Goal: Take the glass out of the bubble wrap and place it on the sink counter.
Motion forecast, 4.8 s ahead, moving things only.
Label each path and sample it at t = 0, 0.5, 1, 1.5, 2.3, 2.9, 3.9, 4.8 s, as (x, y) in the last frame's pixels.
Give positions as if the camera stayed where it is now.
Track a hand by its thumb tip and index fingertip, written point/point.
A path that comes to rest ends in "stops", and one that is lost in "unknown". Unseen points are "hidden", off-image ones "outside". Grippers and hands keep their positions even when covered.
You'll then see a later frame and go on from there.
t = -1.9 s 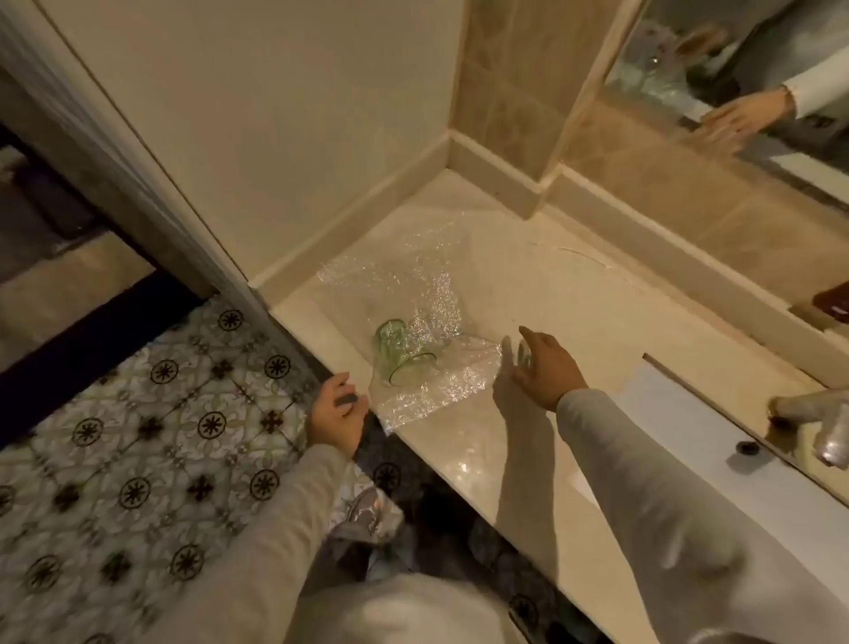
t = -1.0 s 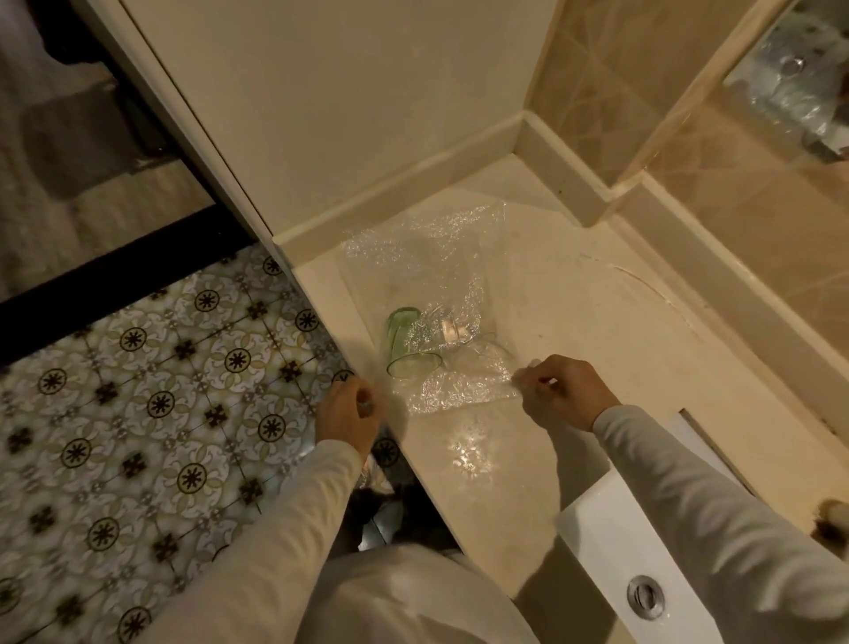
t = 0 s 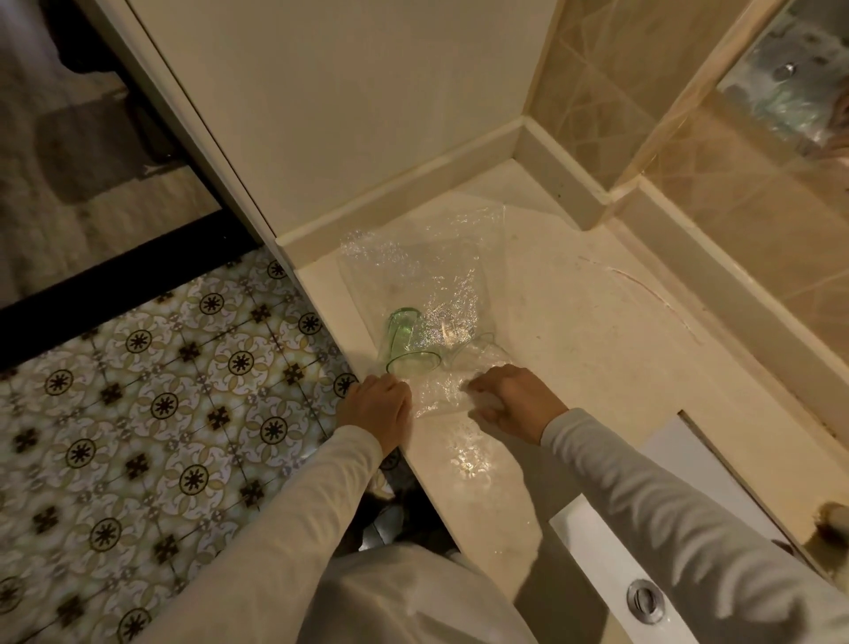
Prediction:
clear bubble wrap bag: (430, 305) (427, 306) (431, 306) (424, 317) (426, 293) (432, 295) (428, 289) (432, 268)
clear drinking glass: (466, 344) (466, 344) (466, 344) (466, 344) (466, 344) (466, 344) hidden (465, 325)
left hand: (406, 396)/(405, 397) (398, 423)/(403, 404) (391, 423)/(394, 413) (393, 455)/(391, 457) (445, 410)/(450, 401) (439, 413)/(464, 419) (487, 322)/(515, 327) (438, 304)/(455, 299)
right hand: (477, 409)/(469, 385) (487, 417)/(469, 411) (428, 420)/(411, 408) (431, 449)/(438, 455) (484, 430)/(479, 430) (511, 395)/(486, 396) (518, 365)/(518, 352) (467, 333)/(472, 322)

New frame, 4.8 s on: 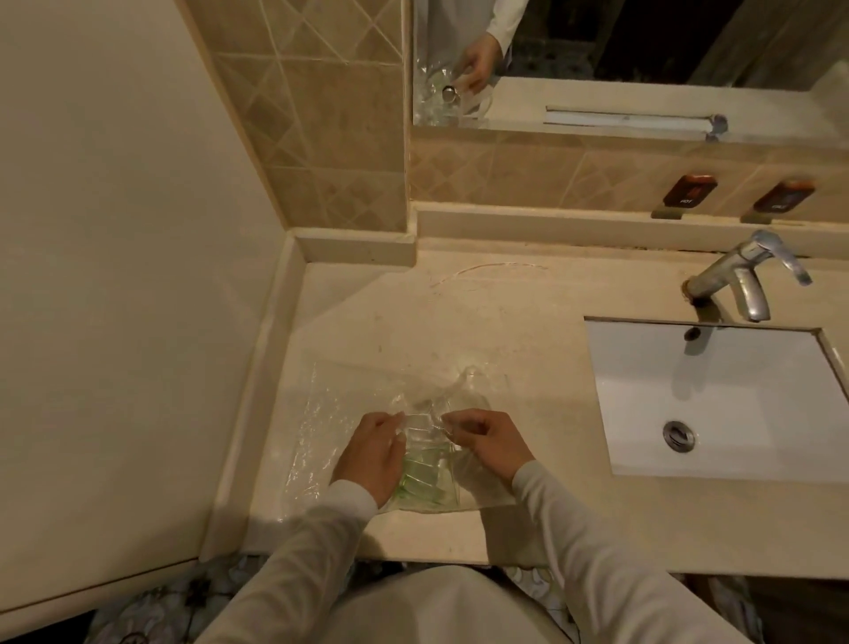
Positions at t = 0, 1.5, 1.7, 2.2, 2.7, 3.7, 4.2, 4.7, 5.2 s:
clear bubble wrap bag: (378, 425) (395, 432) (394, 430) (399, 431) (393, 430) (375, 419) stops
clear drinking glass: (427, 422) (473, 426) (480, 435) (499, 440) (508, 446) (570, 322) (565, 294) (566, 281) (564, 279)
left hand: (398, 434)/(401, 414) (457, 412)/(445, 410) (458, 411)/(451, 413) (469, 414)/(464, 404) (474, 418)/(467, 402) (559, 292)/(556, 312) (553, 265)/(557, 291) (551, 253)/(553, 280) (555, 254)/(554, 275)
right hand: (444, 431)/(440, 422) (547, 393)/(527, 403) (549, 390)/(529, 407) (530, 469)/(544, 426) (516, 476)/(534, 423) (560, 345)/(586, 299) (557, 313)/(580, 272) (553, 292)/(583, 259) (553, 290)/(584, 257)

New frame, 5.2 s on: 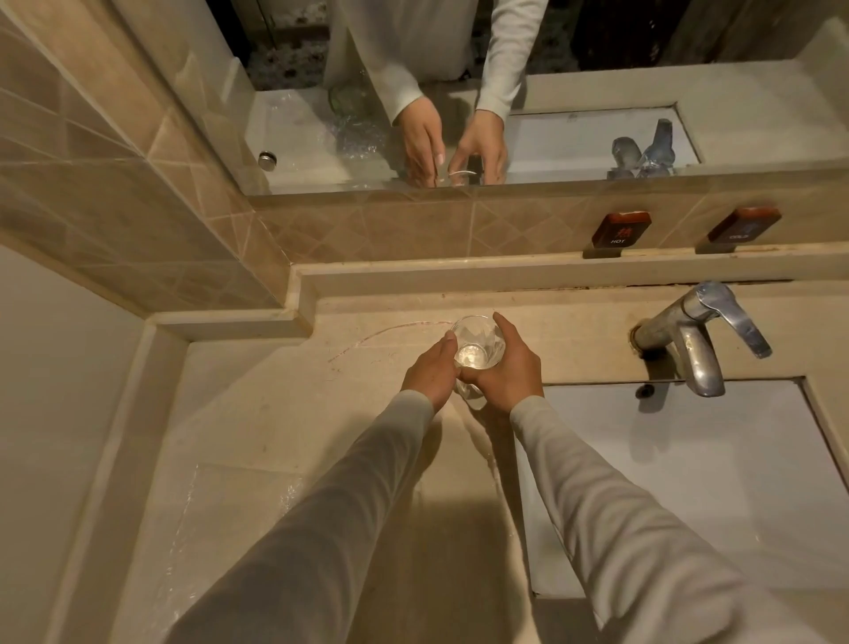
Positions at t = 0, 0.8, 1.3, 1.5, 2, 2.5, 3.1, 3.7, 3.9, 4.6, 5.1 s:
clear bubble wrap bag: (232, 524) (232, 524) (232, 524) (232, 524) (270, 561) (296, 542) (298, 538) (299, 539) (296, 539) (291, 537) (278, 531)
green drinking glass: (310, 637) (310, 637) (310, 637) (310, 637) (305, 622) (331, 622) (353, 617) (383, 607) (382, 613) (408, 634) (410, 598)
left hand: (447, 332)/(459, 346) (363, 397)/(375, 388) (231, 605)/(229, 571) outside/(241, 609) (262, 632)/(276, 618) (291, 636)/(291, 602) (318, 639)/(302, 591) outside/(335, 604) outside/(335, 596) (380, 639)/(378, 592) (399, 606)/(376, 561)
right hand: (452, 370)/(496, 319) (443, 435)/(497, 365) (365, 576)/(402, 514) (354, 618)/(385, 564) (381, 616)/(382, 584) (429, 610)/(419, 594) (458, 630)/(450, 609) (464, 626)/(461, 597) (449, 621)/(452, 581) (434, 622)/(436, 551) (403, 623)/(424, 546)

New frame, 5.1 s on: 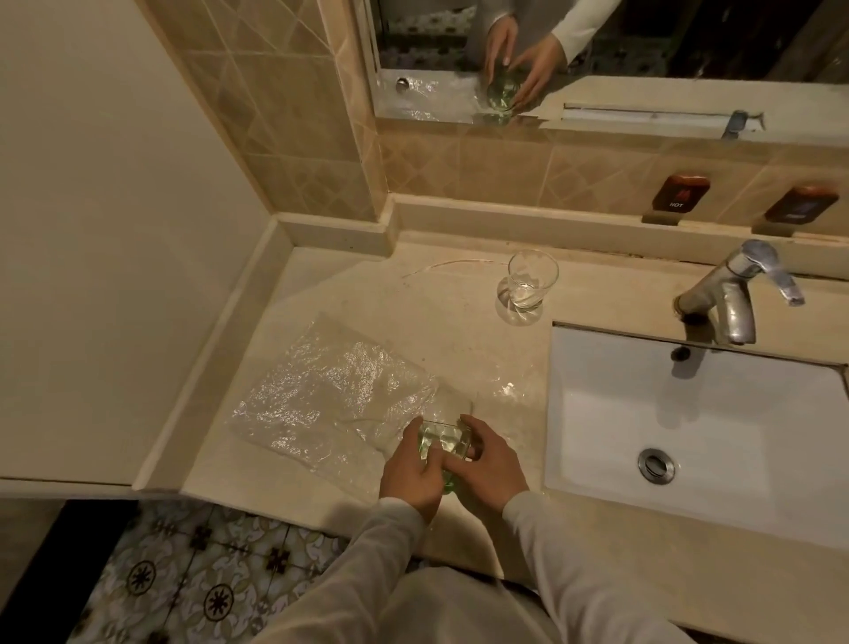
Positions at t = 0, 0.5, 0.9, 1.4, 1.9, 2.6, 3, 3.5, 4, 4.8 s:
clear bubble wrap bag: (345, 398) (345, 398) (345, 398) (345, 398) (345, 398) (345, 398) (345, 398) (345, 398) (348, 429) (333, 377)
green drinking glass: (443, 449) (463, 439) (465, 388) (456, 303) (463, 261) stops
left hand: (436, 442)/(422, 413) (451, 422)/(435, 398) (440, 367)/(431, 347) (431, 280)/(430, 277) (440, 233)/(452, 241) (435, 234)/(450, 248) (438, 237)/(448, 245) (398, 312)/(389, 299) (354, 466)/(300, 465) (298, 296)/(288, 293)
right hand: (436, 459)/(459, 420) (453, 440)/(487, 410) (447, 390)/(487, 349) (427, 324)/(478, 279) (440, 279)/(488, 243) (433, 273)/(483, 248) (437, 273)/(489, 230) (438, 302)/(459, 282) (459, 385)/(446, 390) (387, 312)/(425, 273)

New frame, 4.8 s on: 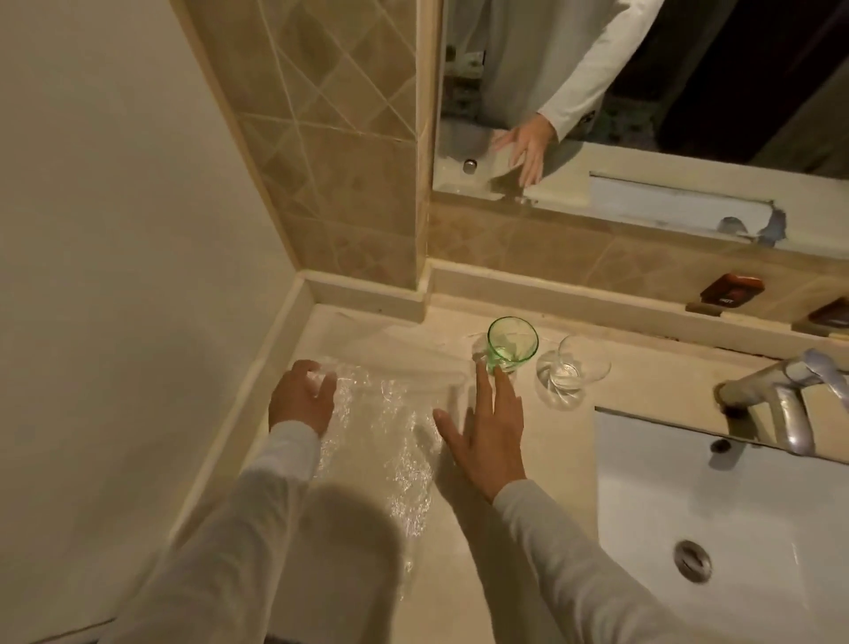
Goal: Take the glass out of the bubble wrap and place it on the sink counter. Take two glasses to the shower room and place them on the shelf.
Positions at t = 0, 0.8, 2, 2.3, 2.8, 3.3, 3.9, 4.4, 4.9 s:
clear bubble wrap bag: (365, 465) (365, 440) (377, 386) (377, 386) (377, 386) hidden hidden hidden hidden
green drinking glass: (509, 345) (509, 345) (523, 337) (585, 361) outside hidden hidden hidden hidden
clear drinking glass: (576, 364) (576, 364) (600, 365) (681, 409) outside hidden hidden hidden hidden
left hand: (333, 374)/(320, 368) (388, 463)/(360, 383) (543, 364)/(522, 327) (607, 380)/(593, 347) outside unknown
right hand: (441, 407)/(481, 363) (410, 392)/(420, 361) (570, 365)/(619, 359) (664, 411)/(708, 400) outside unknown

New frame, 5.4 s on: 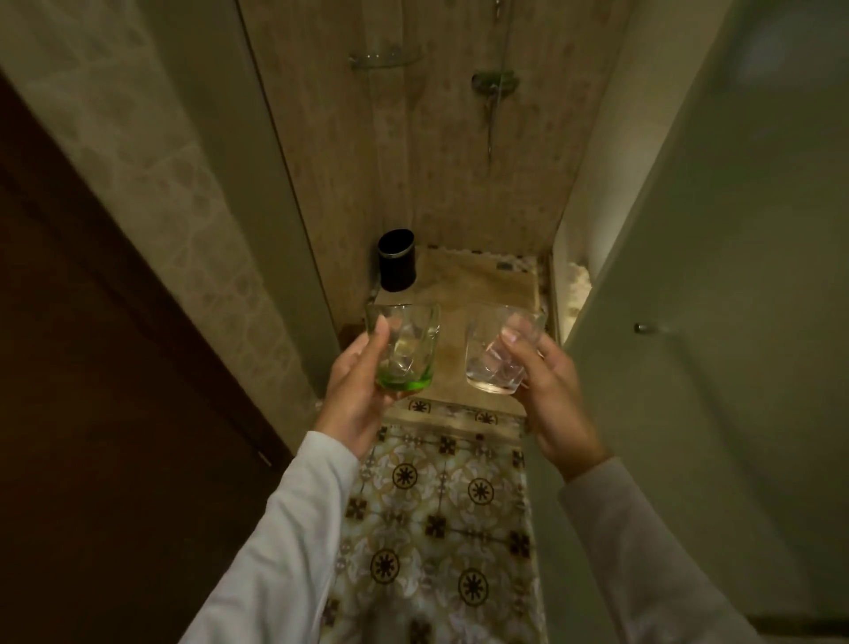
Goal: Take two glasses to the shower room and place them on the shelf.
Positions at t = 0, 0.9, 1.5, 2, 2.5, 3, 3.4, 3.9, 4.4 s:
green drinking glass: (405, 347) (409, 154) (453, 106) (448, 91) (423, 47) (429, 39) (447, 22) (408, 11) (372, 21)
clear drinking glass: (500, 349) (464, 158) (496, 108) (486, 91) (455, 48) (462, 36) (479, 22) (441, 8) (398, 15)
left hand: (388, 320)/(407, 325) (400, 131)/(413, 151) (450, 83)/(453, 107) (442, 72)/(448, 89) (417, 29)/(425, 45) (424, 21)/(429, 38) (443, 5)/(444, 22) outside/(402, 11) (385, 26)/(367, 19)
right hand: (500, 336)/(501, 319) (463, 143)/(466, 153) (498, 94)/(492, 106) (486, 79)/(482, 92) (455, 33)/(457, 45) (463, 25)/(460, 34) (478, 12)/(473, 21) outside/(437, 4) (393, 20)/(396, 15)

